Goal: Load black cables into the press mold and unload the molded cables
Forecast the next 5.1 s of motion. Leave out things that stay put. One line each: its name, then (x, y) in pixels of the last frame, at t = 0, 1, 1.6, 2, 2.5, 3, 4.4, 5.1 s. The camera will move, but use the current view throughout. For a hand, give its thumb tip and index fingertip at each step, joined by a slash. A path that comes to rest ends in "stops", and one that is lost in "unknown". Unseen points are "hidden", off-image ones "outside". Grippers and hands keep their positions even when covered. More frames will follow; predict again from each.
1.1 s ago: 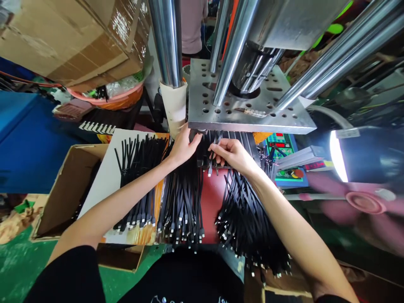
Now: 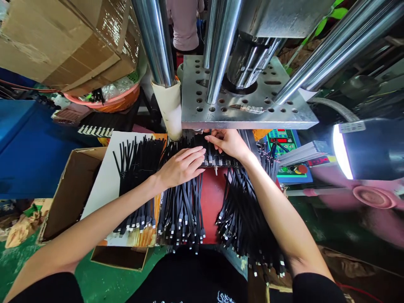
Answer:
pair of flat black cables: hidden hidden hidden (210, 209) (225, 225) (227, 234) (216, 199) (218, 145)
left hand: (203, 169)/(207, 161) (202, 131)/(202, 135) (179, 187)/(179, 198) (216, 241)/(208, 260) (226, 244)/(225, 238) (235, 225)/(236, 230) (228, 169)/(224, 175) (211, 171)/(219, 162)

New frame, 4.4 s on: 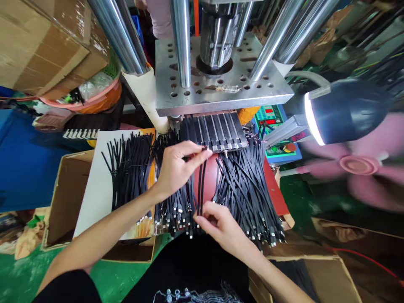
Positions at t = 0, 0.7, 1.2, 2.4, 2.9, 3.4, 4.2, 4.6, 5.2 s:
pair of flat black cables: (201, 183) (202, 132) stops
pair of flat black cables: hidden hidden hidden hidden (205, 200) (229, 213) (220, 201) (216, 131) (223, 129)
left hand: (209, 153)/(207, 159) (198, 159)/(205, 149) (208, 161)/(209, 143) (180, 183)/(179, 191) (213, 220)/(206, 232) (222, 236)/(220, 240) (222, 178)/(221, 185) (206, 118)/(207, 123) (222, 160)/(223, 142)
right hand: (196, 214)/(208, 226) (196, 131)/(206, 135) (206, 127)/(206, 125) (234, 196)/(238, 204) (207, 227)/(213, 236) (220, 217)/(215, 227) (208, 214)/(214, 228) (224, 145)/(233, 155) (216, 122)/(218, 125)

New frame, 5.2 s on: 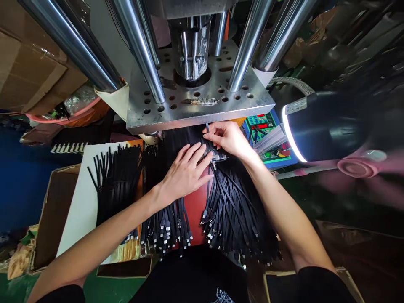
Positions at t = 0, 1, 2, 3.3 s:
pair of flat black cables: hidden hidden (215, 242) (221, 140)
left hand: (210, 172)/(211, 153) (197, 160)/(196, 156) (211, 260)/(204, 280) (204, 128)/(205, 130)
right hand: (200, 134)/(204, 135) (219, 151)/(215, 147) (205, 245)/(210, 257) (224, 149)/(237, 158)

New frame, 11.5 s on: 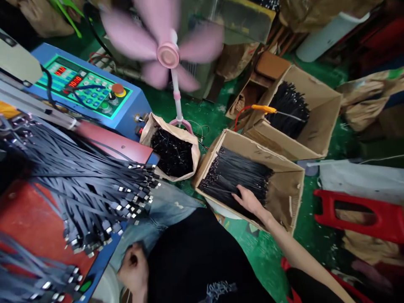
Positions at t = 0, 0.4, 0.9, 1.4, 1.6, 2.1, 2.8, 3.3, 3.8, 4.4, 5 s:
thick bundle of black cables: (239, 195) (242, 196) (250, 176) (366, 186) (362, 190) (137, 209) (78, 174) (35, 215) (35, 215) hidden hidden
left hand: (135, 244)/(140, 247) (136, 249)/(143, 256) (151, 239)/(159, 245) (222, 222)/(225, 227) (253, 239)/(244, 203) (165, 270)/(175, 251) outside/(146, 276) outside outside unknown
right hand: (234, 194)/(233, 191) (229, 201)/(230, 199) (248, 189)/(250, 186) (345, 189)/(341, 204) (351, 203)/(327, 214) unknown

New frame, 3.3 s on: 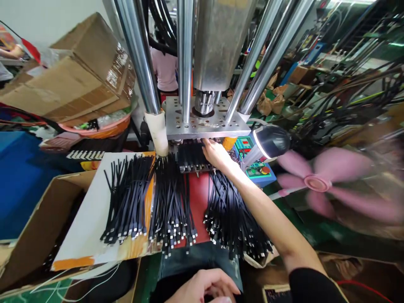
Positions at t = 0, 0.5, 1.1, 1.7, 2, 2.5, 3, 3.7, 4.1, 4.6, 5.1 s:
bunch of molded black cables: (197, 154) (198, 154) (225, 263) (217, 271) (209, 274) (169, 204) (171, 202) hidden hidden hidden hidden
pair of flat black cables: hidden hidden hidden hidden hidden hidden (187, 209) (229, 258) (221, 246) (208, 222) (200, 213)
left hand: outside/(239, 296) outside/(226, 293) (207, 272)/(241, 245) (242, 299)/outside outside (96, 264)/(103, 239) (181, 278)/(184, 259) (223, 247)/(226, 255) (223, 265)/(227, 287) (213, 206)/(217, 212) (208, 208)/(211, 216)
right hand: (204, 148)/(201, 144) (201, 140)/(196, 142) (233, 208)/(225, 212) (306, 264)/(300, 270) (221, 272)/(197, 254) (152, 201)/(157, 196) (190, 233)/(190, 238) (221, 273)/outside (221, 256)/(211, 254) (205, 231)/(193, 232) (198, 218)/(203, 235)

